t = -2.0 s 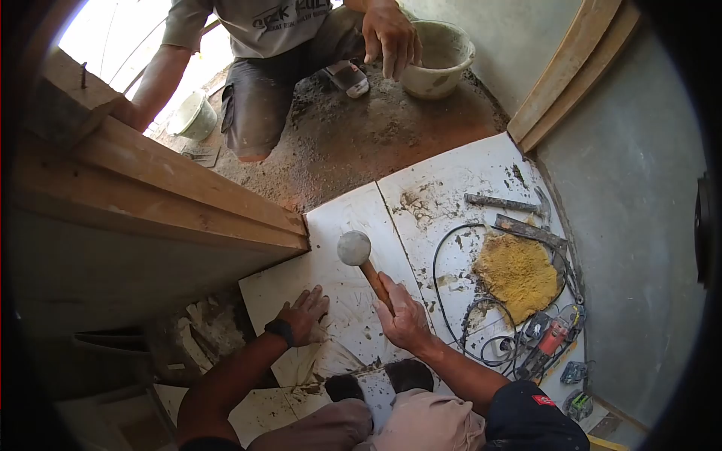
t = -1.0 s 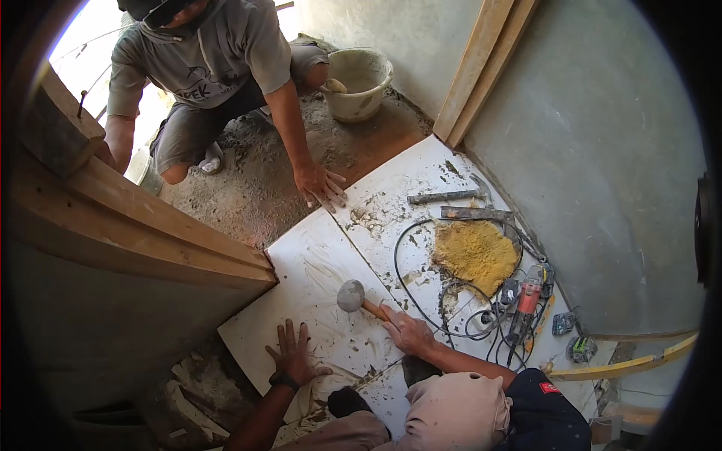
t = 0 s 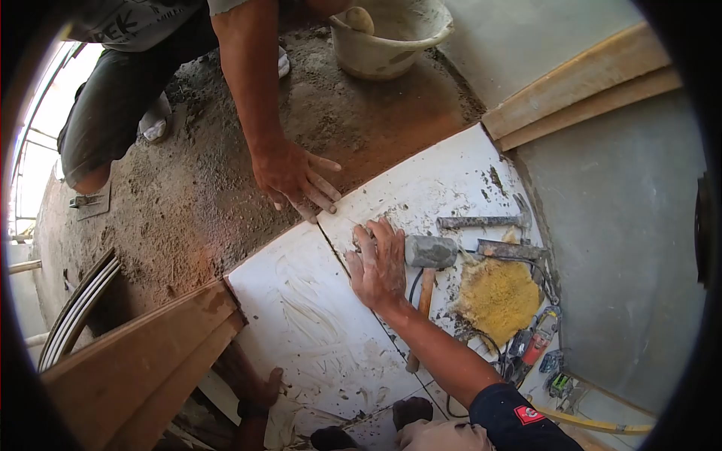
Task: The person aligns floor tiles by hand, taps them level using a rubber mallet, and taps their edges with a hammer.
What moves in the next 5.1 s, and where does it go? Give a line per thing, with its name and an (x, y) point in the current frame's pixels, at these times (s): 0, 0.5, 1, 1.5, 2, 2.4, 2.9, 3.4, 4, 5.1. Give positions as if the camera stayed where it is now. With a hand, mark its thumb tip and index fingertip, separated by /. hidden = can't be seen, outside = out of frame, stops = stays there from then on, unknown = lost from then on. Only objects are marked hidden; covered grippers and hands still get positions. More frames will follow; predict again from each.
left hand: (277, 371)/(231, 343) (281, 358)/(235, 328) (280, 370)/(234, 340) (280, 378)/(235, 348) (284, 377)/(240, 350) (284, 377)/(244, 349) (284, 383)/(244, 354) (277, 372)/(230, 341) (301, 400)/(266, 378) (272, 410)/(237, 395)
right hand: (351, 255)/(359, 229) (353, 254)/(359, 231) (354, 254)/(359, 232) (354, 253)/(357, 230) (355, 252)/(358, 231) (353, 251)/(358, 230) (354, 251)/(359, 229) (354, 254)/(360, 229) (367, 347)/(367, 329) (481, 245)/(486, 230)

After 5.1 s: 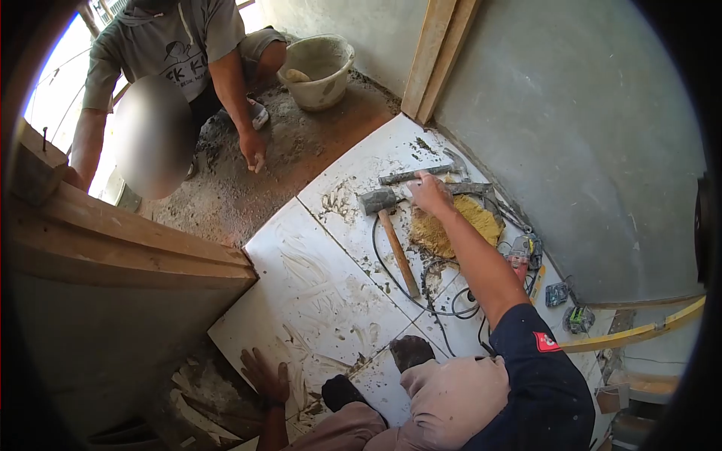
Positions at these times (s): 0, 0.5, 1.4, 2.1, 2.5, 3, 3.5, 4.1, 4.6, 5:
metal claw hammer: (426, 173) (425, 172) (429, 168) (406, 171) (264, 230) (245, 241) (251, 235) (263, 218) (239, 239) (237, 237)
right hand: (408, 182)/(416, 176) (405, 172)/(416, 169) (419, 160)/(421, 163) (394, 177)/(394, 176) (288, 241)/(287, 235) (263, 241)/(268, 238) (274, 232)/(276, 227) (283, 222)/(287, 215) (259, 241)/(261, 240) (259, 240)/(264, 239)

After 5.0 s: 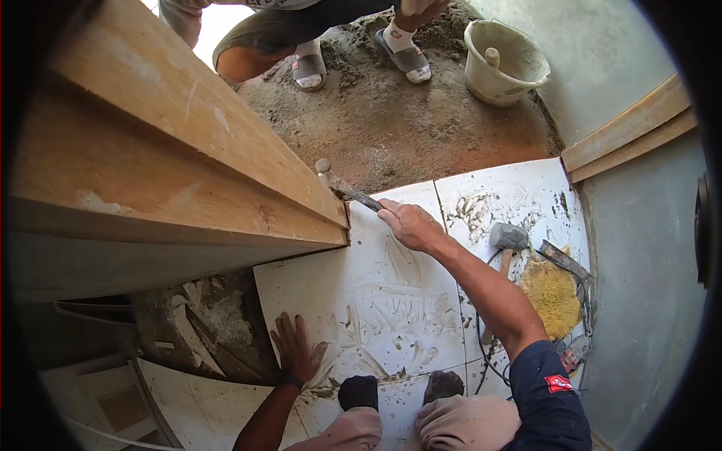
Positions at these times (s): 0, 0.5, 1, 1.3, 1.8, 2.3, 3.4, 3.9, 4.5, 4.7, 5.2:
metal claw hammer: (352, 192) (387, 186) (396, 183) (415, 182) (438, 175) (450, 174) (554, 214) (566, 222) (562, 217) (569, 227) (569, 227)
right hand: (381, 212)/(381, 210) (414, 207)/(414, 200) (423, 203)/(423, 193) (441, 204)/(443, 198) (461, 198)/(461, 193) (470, 197)/(468, 194) (563, 248)/(566, 241) (572, 247)/(577, 242) (567, 227)/(575, 223) (516, 198)/(513, 193) (468, 170)/(461, 170)

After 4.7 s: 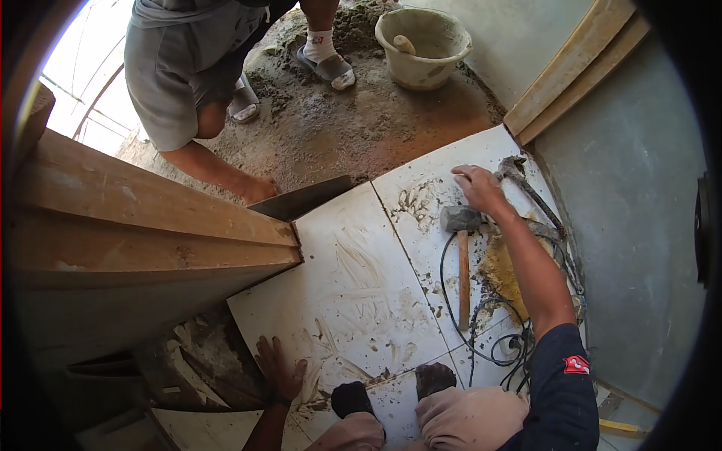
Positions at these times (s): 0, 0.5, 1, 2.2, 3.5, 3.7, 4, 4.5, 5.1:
right hand: (457, 177)/(455, 172) (403, 162)/(398, 163) (471, 197)/(473, 195) (459, 249)/(486, 219) stops

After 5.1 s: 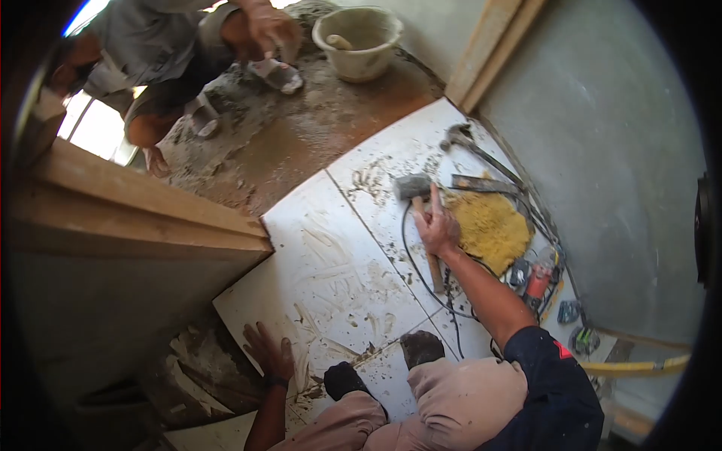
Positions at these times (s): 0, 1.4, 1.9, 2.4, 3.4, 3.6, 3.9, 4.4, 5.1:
left hand: (285, 341)/(256, 323) (291, 332)/(260, 310) (295, 330)/(265, 307) (291, 349)/(258, 330) (279, 361)/(248, 345) (283, 358)/(251, 342) (289, 345)/(257, 326) (292, 342)/(266, 321) (292, 342)/(266, 321)
right hand: (416, 214)/(437, 183) (397, 219)/(404, 210) (418, 207)/(417, 204) (278, 208)/(266, 212) (274, 214)/(264, 216) (327, 234)/(324, 234) (385, 215)/(386, 200) (417, 216)/(432, 179) (416, 217)/(433, 179)

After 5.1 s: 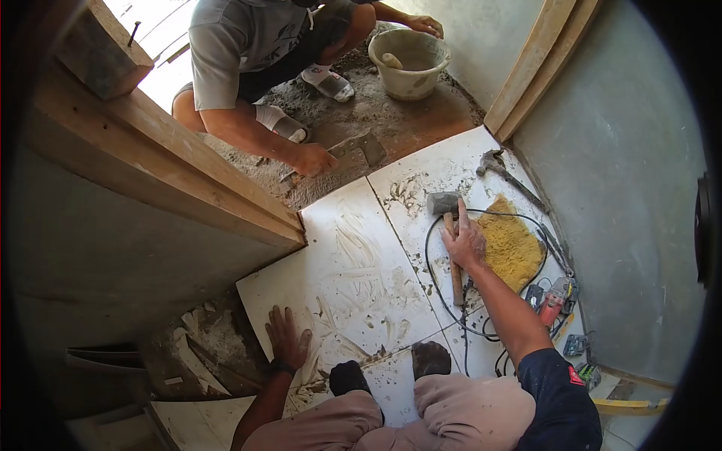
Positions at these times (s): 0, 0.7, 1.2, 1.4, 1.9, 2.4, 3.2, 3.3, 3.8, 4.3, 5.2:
metal claw hammer: (511, 179) (511, 179) (511, 179) (511, 179) (511, 179) (511, 179) (511, 179) (511, 179) (511, 179) (511, 179) (497, 155)
left hand: (307, 334)/(286, 310) (307, 335)/(286, 309) (307, 334)/(286, 309) (307, 334)/(286, 309) (306, 334)/(285, 309) (307, 334)/(285, 309) (305, 334)/(285, 308) (305, 333)/(285, 308) (305, 333)/(285, 308) (321, 324)/(294, 305) (322, 325)/(295, 304)
right hand: (444, 232)/(463, 199) (445, 232)/(463, 199) (445, 232)/(463, 199) (445, 233)/(463, 199) (445, 232)/(463, 200) (445, 232)/(464, 199) (446, 233)/(465, 200) (447, 232)/(466, 199) (447, 234)/(465, 199) (465, 226)/(480, 194) (508, 174)/(515, 177)

